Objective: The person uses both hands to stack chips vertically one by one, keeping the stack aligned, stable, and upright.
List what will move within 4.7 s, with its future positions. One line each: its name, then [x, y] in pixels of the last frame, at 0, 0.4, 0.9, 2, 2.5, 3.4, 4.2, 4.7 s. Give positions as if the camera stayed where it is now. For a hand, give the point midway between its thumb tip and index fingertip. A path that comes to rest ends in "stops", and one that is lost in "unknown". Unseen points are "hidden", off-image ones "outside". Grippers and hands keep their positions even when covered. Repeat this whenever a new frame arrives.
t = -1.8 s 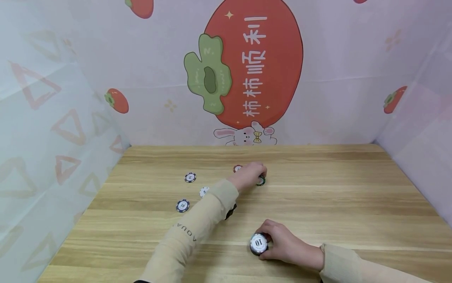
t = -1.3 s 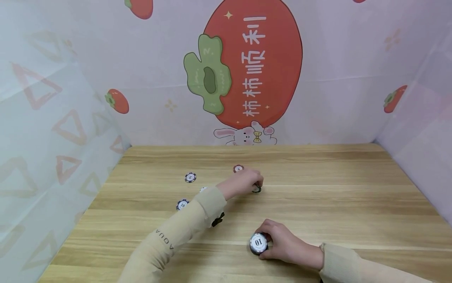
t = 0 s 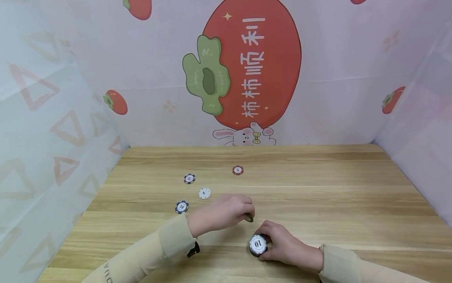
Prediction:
green 20 poker chip: [249, 218] [245, 227] [248, 236] [258, 243] stops
left hand: [248, 220] [246, 228] [245, 232] [251, 239] [251, 239] [244, 194] [238, 173] [239, 172]

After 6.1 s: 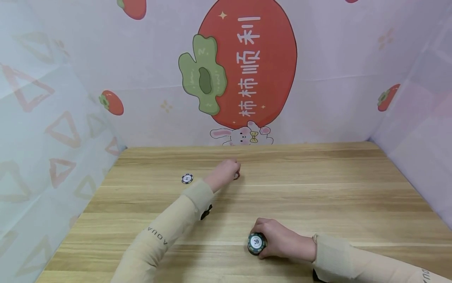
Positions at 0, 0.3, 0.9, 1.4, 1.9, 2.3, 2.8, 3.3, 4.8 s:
red 5 poker chip: [237, 175] [237, 180] [240, 198] [239, 209] [238, 224] [241, 234] [245, 238] [250, 242] [255, 242]
left hand: [235, 174] [236, 180] [239, 199] [238, 210] [236, 223] [239, 231] [241, 235] [244, 239] [244, 235]

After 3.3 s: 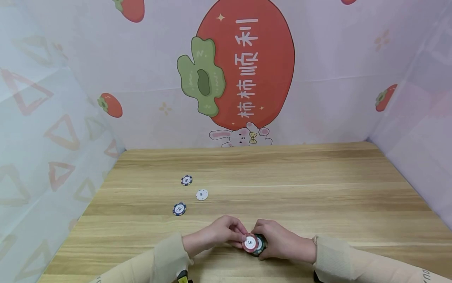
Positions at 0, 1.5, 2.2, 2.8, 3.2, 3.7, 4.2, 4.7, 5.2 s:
white 5 poker chip: [202, 195] [202, 195] [202, 195] [204, 195] [205, 195] [204, 195] [207, 197] [222, 208] [231, 223]
left hand: [244, 240] [244, 236] [221, 211] [205, 198] [201, 195] [201, 194] [205, 198] [219, 209] [232, 223]

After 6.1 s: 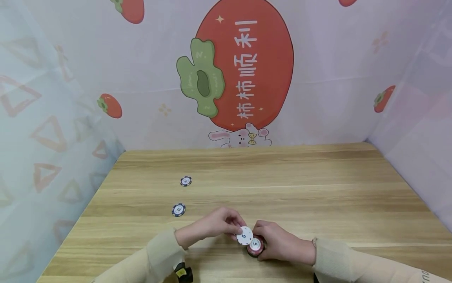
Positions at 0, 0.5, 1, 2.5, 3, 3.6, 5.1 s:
white 5 poker chip: [244, 236] [248, 241] [253, 244] stops
left hand: [241, 234] [244, 238] [247, 241] [221, 224] [197, 212] [172, 210] [176, 211]

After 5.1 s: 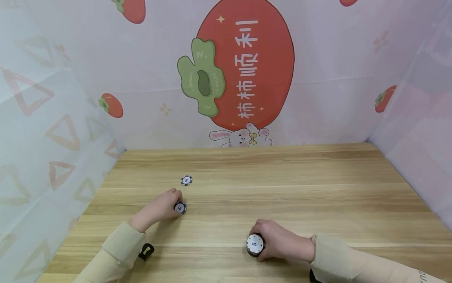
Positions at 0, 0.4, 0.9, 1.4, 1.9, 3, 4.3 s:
blue 10 poker chip: [180, 208] [182, 210] [188, 215] [207, 225] [222, 236] [247, 240] [254, 243]
left hand: [176, 210] [177, 210] [187, 214] [206, 225] [221, 234] [240, 238] [249, 239]

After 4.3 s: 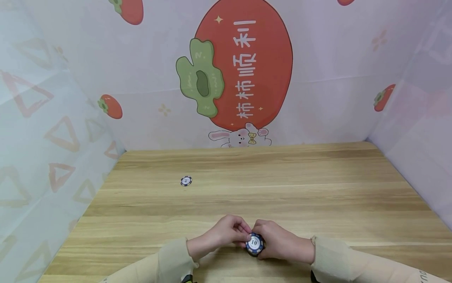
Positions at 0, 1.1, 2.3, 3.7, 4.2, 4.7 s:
dark purple poker chip: [186, 181] [186, 181] [187, 180] [189, 182] [197, 188] [207, 195]
left hand: [248, 239] [204, 193] [187, 181] [186, 181] [194, 187] [206, 193]

